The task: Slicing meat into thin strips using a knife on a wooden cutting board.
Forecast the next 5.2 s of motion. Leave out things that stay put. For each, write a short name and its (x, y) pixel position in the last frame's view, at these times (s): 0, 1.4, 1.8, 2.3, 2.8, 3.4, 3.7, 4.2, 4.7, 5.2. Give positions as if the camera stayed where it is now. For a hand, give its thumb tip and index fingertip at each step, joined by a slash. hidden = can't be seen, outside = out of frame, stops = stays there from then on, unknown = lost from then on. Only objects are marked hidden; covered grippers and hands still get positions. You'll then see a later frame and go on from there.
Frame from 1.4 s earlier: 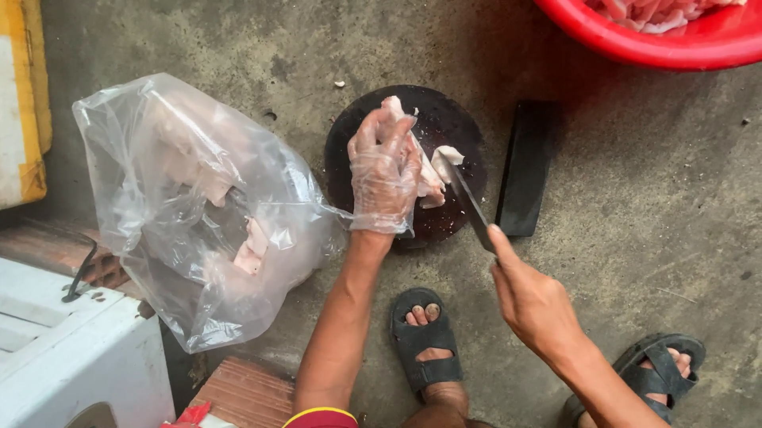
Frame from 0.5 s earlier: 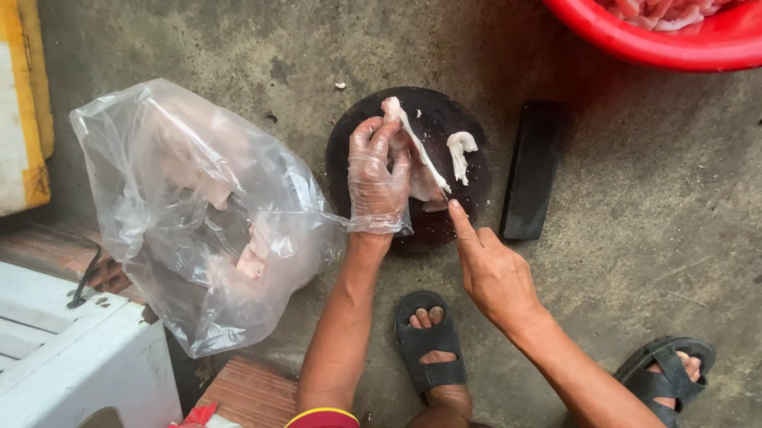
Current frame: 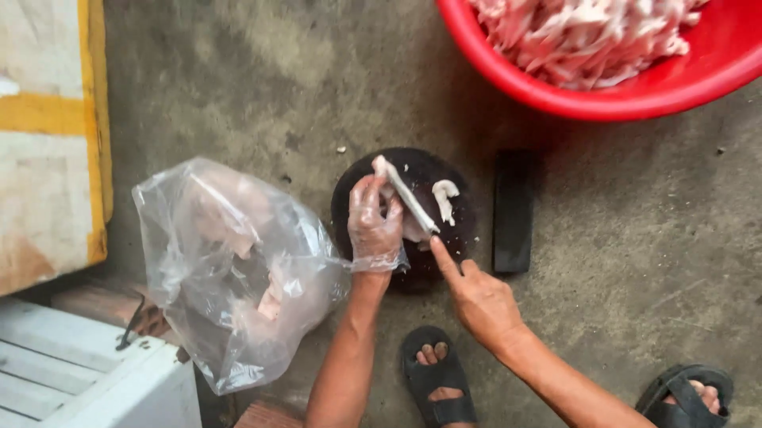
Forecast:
kitchen knife: (419, 219) (397, 184) (431, 237) (458, 253) (444, 230) (448, 228) (436, 233) (430, 239) (418, 219) (440, 244)
left hand: (392, 196)/(384, 176) (391, 191)/(386, 190) (389, 189)/(381, 192) (383, 209)/(389, 180) (393, 207)/(390, 194) (387, 211)/(390, 198) (395, 206)/(391, 198) (399, 209)/(390, 196) (404, 210)/(389, 195) (396, 209)/(385, 195)
right hand: (460, 281)/(435, 245) (438, 247)/(417, 207) (470, 296)/(444, 259) (488, 318)/(479, 275) (468, 289)/(456, 247) (471, 283)/(460, 244) (462, 287)/(447, 251) (457, 296)/(441, 258) (451, 277)/(432, 239) (462, 303)/(450, 263)

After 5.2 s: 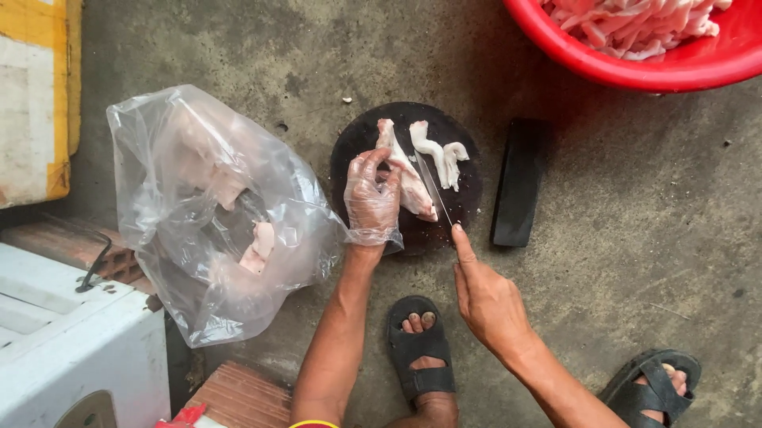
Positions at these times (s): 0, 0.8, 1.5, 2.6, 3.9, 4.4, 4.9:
kitchen knife: (444, 208) (439, 195) (450, 215) (491, 209) (444, 232) (459, 236) (458, 236)
left hand: (398, 169)/(389, 151) (378, 118)/(367, 109) (375, 130)/(372, 121) (421, 220)/(429, 213) (397, 236)/(398, 223) (415, 240)/(415, 233) (411, 241)/(416, 235)
right hand: (460, 271)/(453, 227) (459, 257)/(452, 211) (473, 274)/(469, 229) (510, 285)/(512, 229) (492, 280)/(469, 242) (511, 278)/(479, 244) (539, 268)/(484, 244)

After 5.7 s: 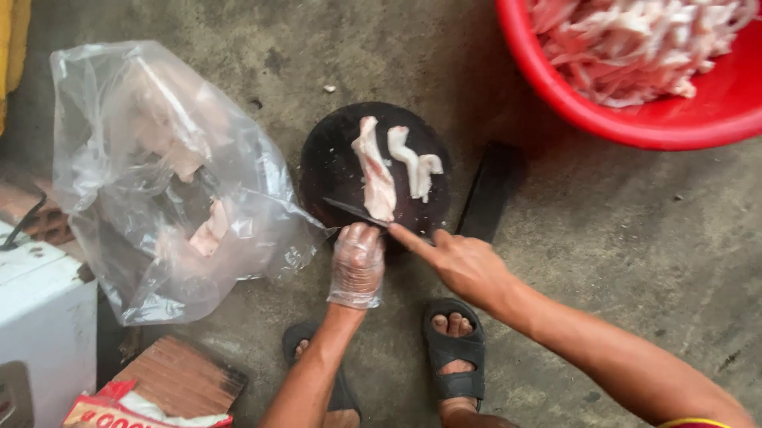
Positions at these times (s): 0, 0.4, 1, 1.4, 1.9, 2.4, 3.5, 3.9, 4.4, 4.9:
kitchen knife: (371, 219) (431, 262) (422, 208) (403, 196) (409, 187) (414, 220) (420, 212) stops
left hand: (377, 234)/(379, 231) (340, 224)/(348, 186) (357, 123)/(350, 118) (378, 191)/(370, 176) (389, 209)/(382, 206) (383, 193)/(378, 164) (389, 191)/(381, 167) (394, 194)/(383, 166) (376, 195)/(378, 175) (399, 192)/(378, 178)
right hand: (443, 252)/(398, 227) (495, 321)/(458, 280) (445, 271)/(443, 226) (426, 261)/(420, 218) (437, 254)/(422, 212) (445, 289)/(430, 241) (450, 277)/(433, 234) (452, 282)/(436, 238) (450, 278)/(433, 234) (450, 288)/(439, 242)

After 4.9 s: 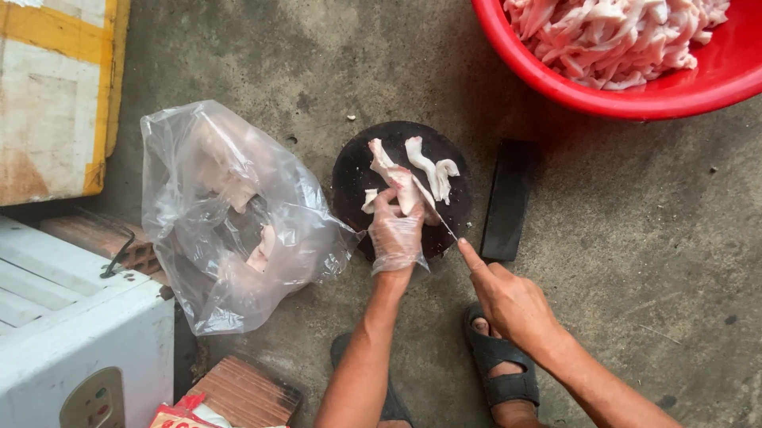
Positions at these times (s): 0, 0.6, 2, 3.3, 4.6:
kitchen knife: (444, 222) (449, 218) (443, 212) (421, 207) (420, 206)
left hand: (421, 202)/(401, 192) (416, 193)/(409, 173) (368, 148)/(360, 145) (392, 184)/(383, 163) (392, 175)/(384, 163)
right hand: (480, 287)/(463, 243) (473, 278)/(465, 236) (471, 266)/(458, 227) (462, 263)/(435, 226) (464, 258)/(436, 221)

